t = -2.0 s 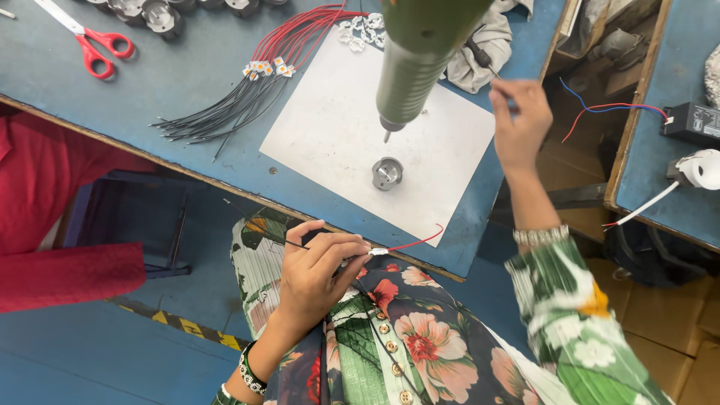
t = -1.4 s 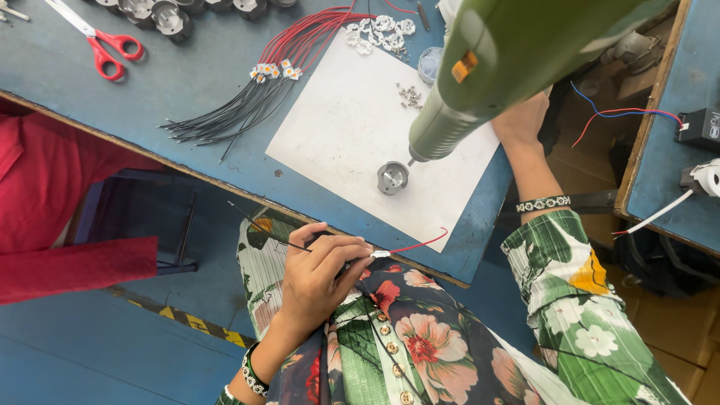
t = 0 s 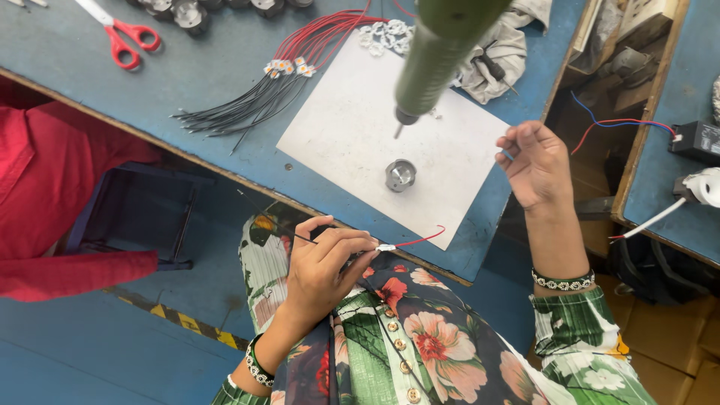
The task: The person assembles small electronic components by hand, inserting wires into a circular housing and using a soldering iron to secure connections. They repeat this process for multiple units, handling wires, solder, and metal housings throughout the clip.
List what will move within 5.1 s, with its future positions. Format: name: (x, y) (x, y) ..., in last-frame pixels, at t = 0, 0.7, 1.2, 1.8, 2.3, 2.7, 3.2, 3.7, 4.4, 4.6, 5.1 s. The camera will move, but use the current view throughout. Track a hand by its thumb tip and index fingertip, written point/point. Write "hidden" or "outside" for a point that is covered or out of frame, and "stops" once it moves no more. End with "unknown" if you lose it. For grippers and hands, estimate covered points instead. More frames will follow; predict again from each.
LED chip with red and black wires: (385, 247) (391, 229) (402, 215) (411, 173) (417, 169) (414, 169) (419, 167) (422, 169) (418, 176) stops
round metal housing: (401, 175) (401, 175) (401, 175) (401, 175) (401, 175) (401, 175) (413, 178) stops
left hand: (374, 249)/(369, 246) (379, 236)/(373, 231) (390, 216)/(388, 211) (402, 171)/(402, 167) (409, 164)/(407, 159) (404, 164)/(403, 164) (410, 162)/(409, 154) (414, 162)/(417, 158) (407, 178)/(409, 176) (400, 181)/(405, 181) (405, 186)/(405, 186)
right hand: (532, 124)/(519, 130) (406, 234)/(409, 223) (417, 219)/(420, 217) (422, 174)/(430, 176) (427, 169)/(432, 171) (423, 170)/(430, 170) (422, 172)/(430, 173) (423, 178)/(430, 176) (432, 182)/(432, 183) (433, 183)/(435, 185) (428, 186)/(435, 187)

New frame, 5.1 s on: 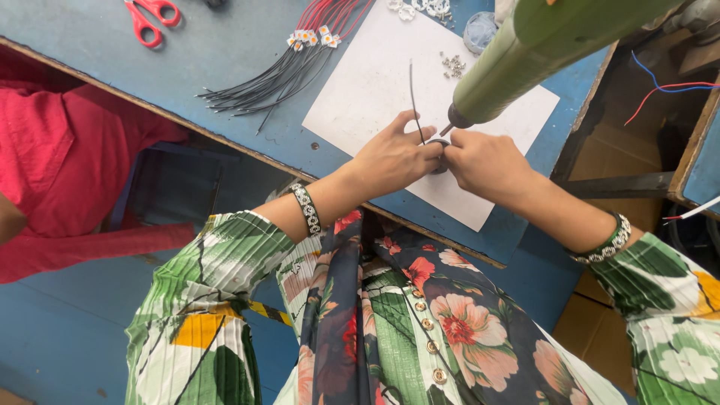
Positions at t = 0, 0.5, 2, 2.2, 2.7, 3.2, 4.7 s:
round metal housing: (439, 158) (439, 157) (455, 154) (452, 152) (456, 154) (458, 151) (452, 149)
left hand: (427, 163)/(427, 163) (427, 160)/(433, 162) (413, 175)/(421, 169) (414, 175)/(421, 170) (408, 179)/(428, 170) (414, 178)/(431, 167) (410, 172)/(427, 162)
right hand: (452, 162)/(460, 163) (454, 165)/(456, 142) (436, 183)/(432, 137) stops

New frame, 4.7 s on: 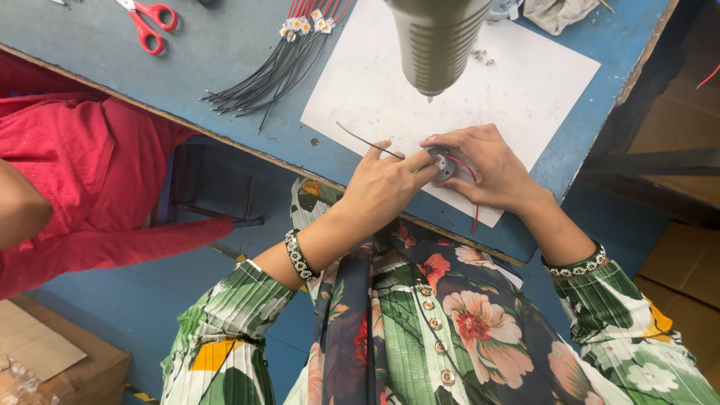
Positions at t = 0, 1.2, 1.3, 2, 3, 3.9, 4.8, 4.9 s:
LED chip with red and black wires: (440, 163) (435, 154) (434, 155) (435, 152) (444, 143) (449, 149) stops
green electric screwdriver: (436, 39) (436, 39) (436, 39) (436, 39) outside (604, 126) (601, 115) (600, 120)
left hand: (414, 180)/(432, 167) (419, 174)/(431, 164) (419, 174)/(432, 164) (421, 172)/(430, 164) (430, 165)/(443, 156) (431, 160)/(439, 162) (436, 166)/(446, 165) (436, 165)/(446, 166)
right hand: (445, 188)/(436, 142) (493, 55)/(494, 49) (493, 64)/(489, 60) (431, 109)/(427, 93) (449, 124)/(449, 6) (719, 225)/(601, 94) outside/(565, 77) outside/(562, 85)

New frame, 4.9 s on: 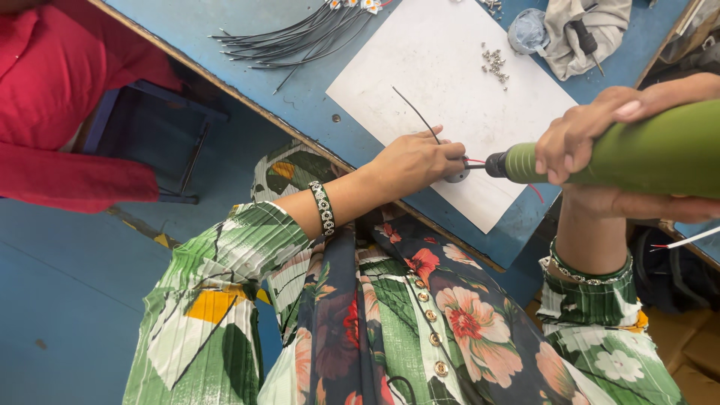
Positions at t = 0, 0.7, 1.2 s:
green electric screwdriver: (630, 151) (632, 136) (654, 184)
left hand: (446, 167)/(453, 170) (445, 164)/(451, 169) (455, 165)/(469, 127)
right hand: outside/(630, 110) outside/(619, 104) outside/(683, 175)

